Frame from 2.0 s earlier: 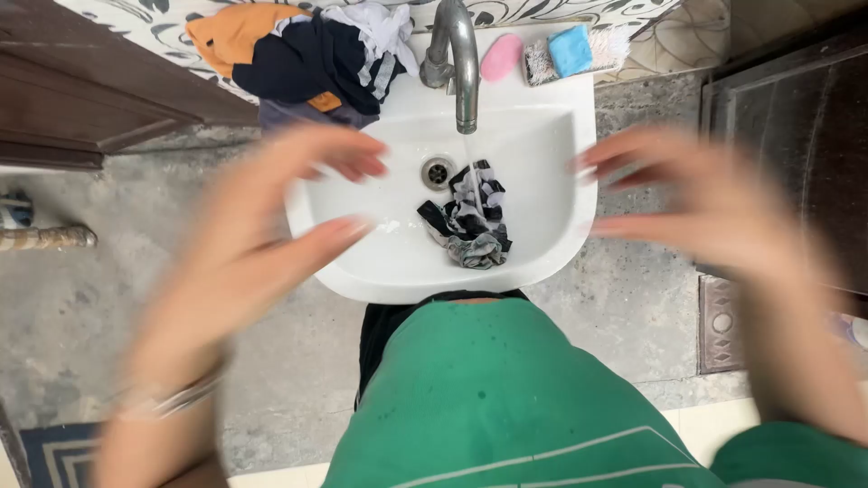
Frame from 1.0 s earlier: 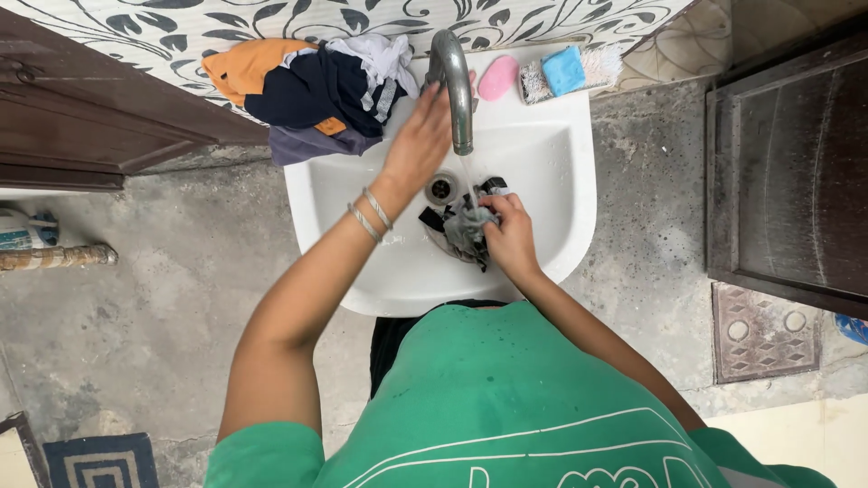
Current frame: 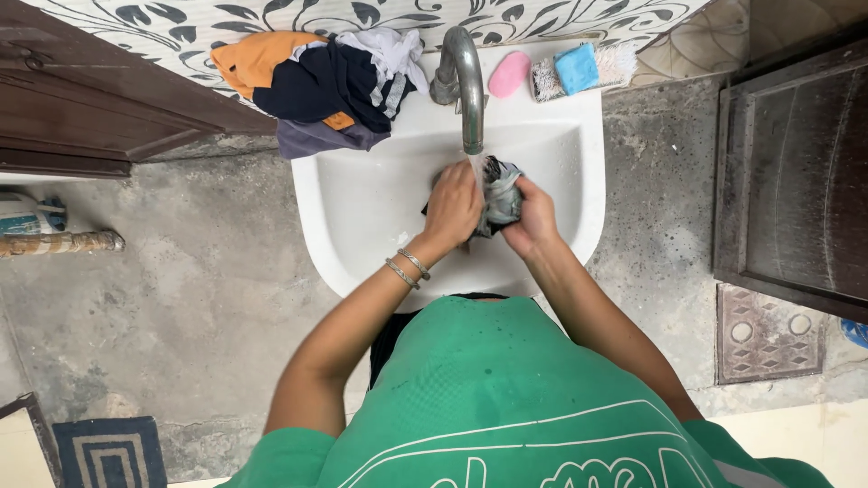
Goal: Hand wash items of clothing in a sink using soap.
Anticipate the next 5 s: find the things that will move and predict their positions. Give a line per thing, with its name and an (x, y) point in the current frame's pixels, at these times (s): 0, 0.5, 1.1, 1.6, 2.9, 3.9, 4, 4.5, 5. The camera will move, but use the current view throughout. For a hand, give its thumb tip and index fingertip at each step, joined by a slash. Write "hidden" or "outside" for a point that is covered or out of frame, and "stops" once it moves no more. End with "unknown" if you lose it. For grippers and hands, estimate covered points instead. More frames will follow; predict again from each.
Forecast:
grey-green patterned garment: (499, 198) (459, 206) (461, 207) (452, 199) (467, 205) (461, 198) (458, 197) (455, 186) (456, 201)
blue soap bar: (576, 68) (576, 68) (576, 68) (576, 68) (544, 173) (459, 194) (458, 202) (453, 210) (447, 167)
left hand: (480, 191)/(487, 161) (453, 145)/(474, 98) (431, 102)/(477, 73) (439, 202)/(450, 192) (463, 229)/(457, 190) (465, 227)/(448, 188) (465, 232)/(447, 190) (462, 240)/(438, 188) (446, 254)/(452, 248)
right hand: (514, 183)/(498, 175) (481, 225)/(486, 197) (484, 230)/(475, 212) (517, 159)/(546, 115) (557, 158)/(540, 141) (450, 210)/(451, 187) (455, 206)/(455, 184) (460, 204)/(459, 191) (442, 208)/(440, 193)

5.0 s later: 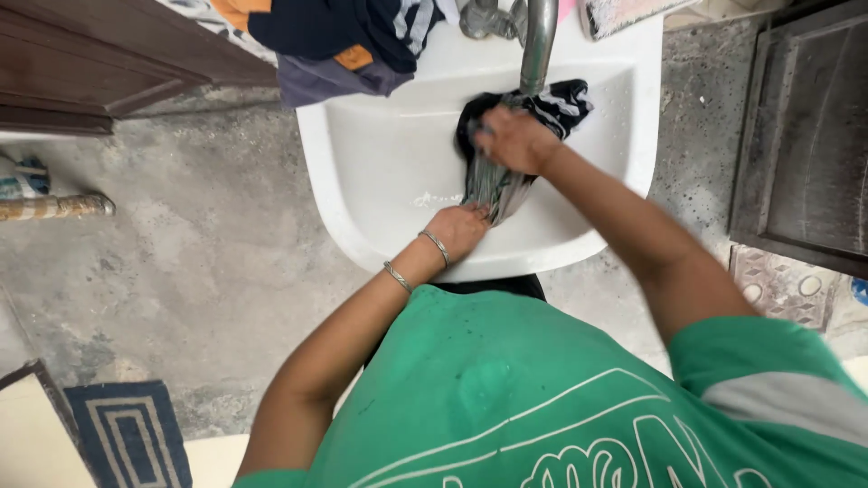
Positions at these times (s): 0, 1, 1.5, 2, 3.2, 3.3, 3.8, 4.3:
grey-green patterned garment: (491, 169) (495, 158) (490, 173) (484, 159) (502, 139) (494, 150) (504, 154) (526, 163)
blue soap bar: (483, 130) hidden hidden hidden hidden hidden (538, 144) (601, 160)
left hand: (476, 226)/(482, 220) (463, 233)/(479, 232) (461, 231)/(475, 233) (459, 233)/(475, 232) (464, 230)/(472, 233) (467, 231)/(475, 234) (477, 215)/(487, 210) (520, 156)/(526, 145)
right hand: (475, 176)/(472, 160) (484, 167)/(481, 152) (482, 173)/(483, 164) (492, 127)/(499, 114) (488, 171)/(487, 169) (493, 161)/(492, 159) (532, 121)/(531, 116) (620, 128)/(605, 133)

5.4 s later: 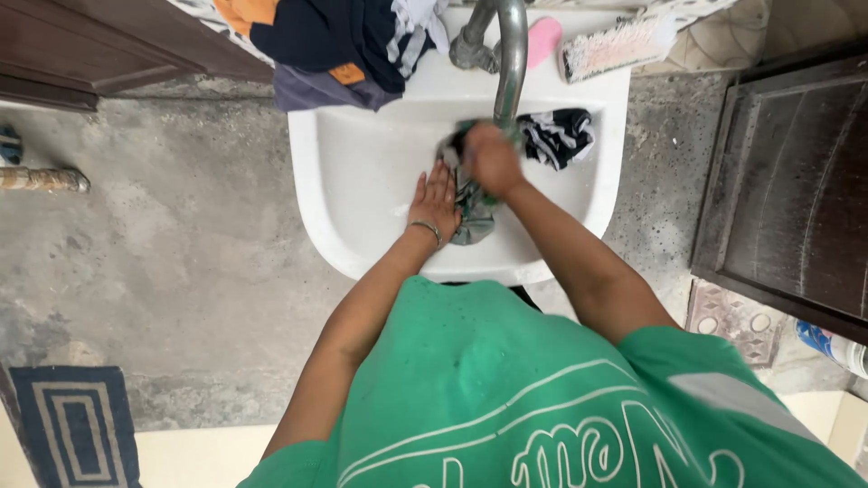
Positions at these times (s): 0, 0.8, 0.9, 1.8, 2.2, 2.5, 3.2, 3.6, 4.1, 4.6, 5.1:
grey-green patterned garment: (471, 190) (473, 181) (477, 181) (496, 196) (475, 186) (489, 180) (503, 189) (431, 169) (405, 198) stops
black and white striped garment: (556, 137) (556, 137) (556, 137) (556, 137) (556, 137) (556, 137) (556, 137) (555, 129) (523, 165) (506, 157) (511, 179)
blue soap bar: hidden hidden hidden (547, 200) (489, 160) (503, 167) (540, 184) (533, 173) (554, 181) (569, 151) (556, 190)
left hand: (458, 209)/(450, 176) (459, 210)/(450, 174) (459, 210)/(450, 176) (502, 182)/(485, 186) (458, 195)/(448, 156) (459, 193)/(451, 158) (481, 193)/(501, 175) (413, 172)/(415, 159) (494, 172)/(496, 150) (469, 159)/(452, 147) (467, 235)/(477, 227)
right hand: (452, 175)/(452, 163) (471, 194)/(470, 184) (473, 189)/(473, 180) (562, 176)/(553, 176) (486, 154)/(492, 149) (461, 169)/(463, 152) (525, 188)/(529, 170) (540, 182)/(540, 145) (537, 176)/(529, 141) (545, 160)/(547, 128) (555, 194)/(550, 179)

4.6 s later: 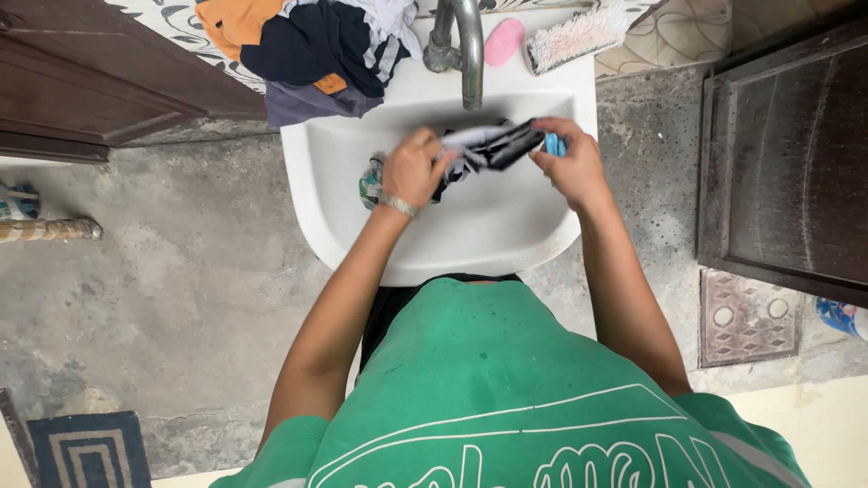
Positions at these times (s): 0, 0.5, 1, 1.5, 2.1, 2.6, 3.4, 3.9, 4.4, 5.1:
grey-green patterned garment: (377, 180) (377, 180) (377, 180) (377, 180) (377, 180) (377, 180) (377, 180) (377, 180) (377, 180) (427, 198)
black and white striped garment: (486, 148) (496, 173) (473, 188) (479, 167) (474, 176) (481, 163) (480, 165) (475, 189) (479, 228) (451, 182)
blue soap bar: (553, 144) (547, 184) hidden hidden hidden hidden hidden (483, 200) (544, 173) (501, 160)
left hand: (458, 161)/(441, 151) (465, 236)/(474, 228) (443, 238)/(444, 235) (444, 241)/(442, 237) (446, 239)/(445, 236) (448, 235)/(445, 234) (447, 236)/(444, 235) (447, 221)/(448, 222) (500, 211)/(490, 205) (450, 193)/(440, 166)
right hand: (531, 154)/(530, 125) (547, 188)/(540, 174) (470, 170)/(464, 162) (469, 199)/(458, 188) (471, 187)/(457, 174) (480, 192)/(465, 189) (466, 186)/(455, 183) (480, 201)/(472, 182) (564, 149)/(554, 150) (504, 135)/(497, 133)

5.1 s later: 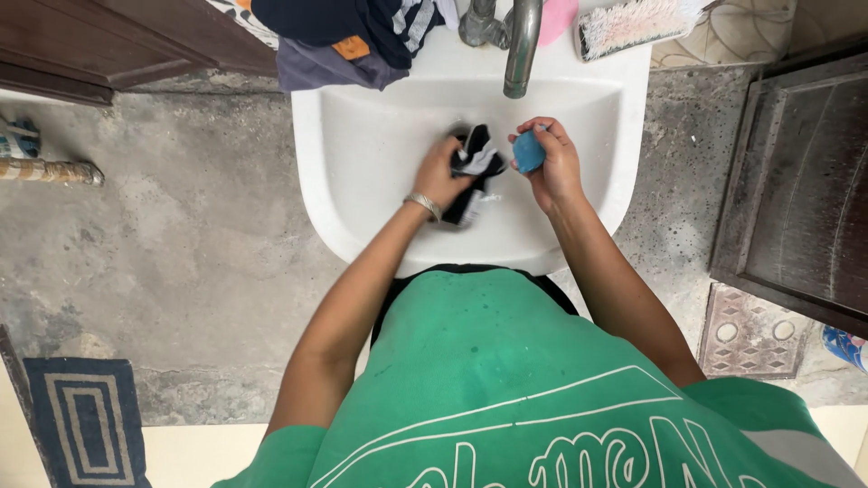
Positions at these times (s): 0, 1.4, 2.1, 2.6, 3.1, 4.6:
grey-green patterned garment: (454, 183) (490, 144) (461, 197) (491, 173) (470, 154) (488, 192)
black and white striped garment: (475, 169) (498, 189) (503, 217) (482, 209) (469, 182) (509, 166)
blue soap bar: (529, 152) hidden (572, 187) (539, 135) hidden (561, 157)
left hand: (469, 181)/(462, 152) (474, 182)/(460, 138) (523, 197)/(510, 189) (472, 208)/(475, 186) (456, 181)/(450, 144) (463, 172)/(463, 137)
right hand: (535, 126)/(528, 123) (485, 164)/(479, 142) (575, 179)/(578, 162) (526, 134)/(529, 125) (464, 166)/(461, 146) (544, 153)/(553, 142)

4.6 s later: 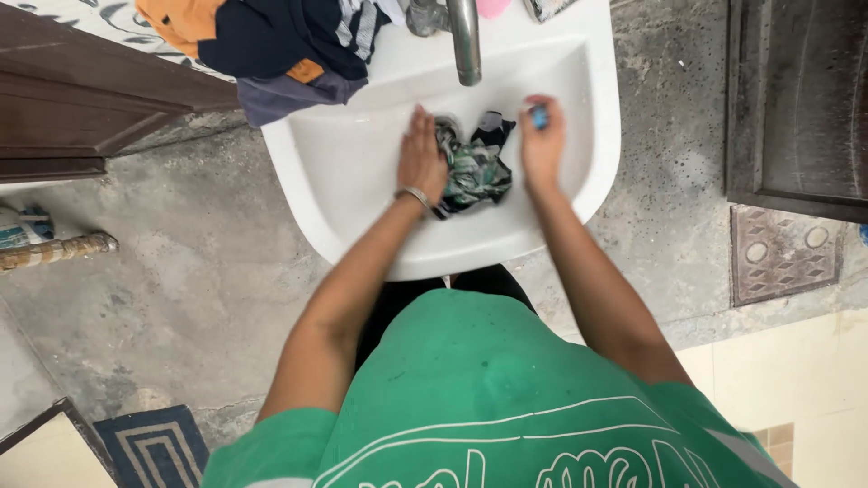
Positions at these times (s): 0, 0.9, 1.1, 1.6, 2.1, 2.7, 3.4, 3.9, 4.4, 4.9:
grey-green patterned garment: (473, 171) (472, 174) (472, 162) (481, 174) (475, 165) (467, 150) (476, 198) (475, 195) (469, 196) (459, 195)
black and white striped garment: (490, 138) (488, 125) (493, 133) (497, 128) (498, 129) (474, 194) (511, 141) (497, 137) (505, 146) (501, 148)
blue soap bar: (538, 118) (463, 182) (449, 195) (461, 149) (519, 176) (542, 174) (520, 178) (507, 181) (555, 147) (570, 28)
left hand: (445, 156)/(435, 121) (460, 179)/(452, 137) (463, 176)/(451, 133) (456, 165)/(444, 133) (460, 153)/(446, 118) (473, 135)/(463, 148) (461, 174)/(453, 139) (458, 178)/(472, 157) (495, 172)/(495, 152) (438, 189)/(439, 174)
right hand: (520, 118)/(526, 104) (449, 162)/(457, 152) (445, 170)/(454, 155) (455, 163)/(463, 135) (512, 186)/(515, 157) (548, 166)/(552, 148) (465, 155)/(469, 141) (498, 188)/(495, 170) (561, 130)/(560, 121) (574, 13)/outside

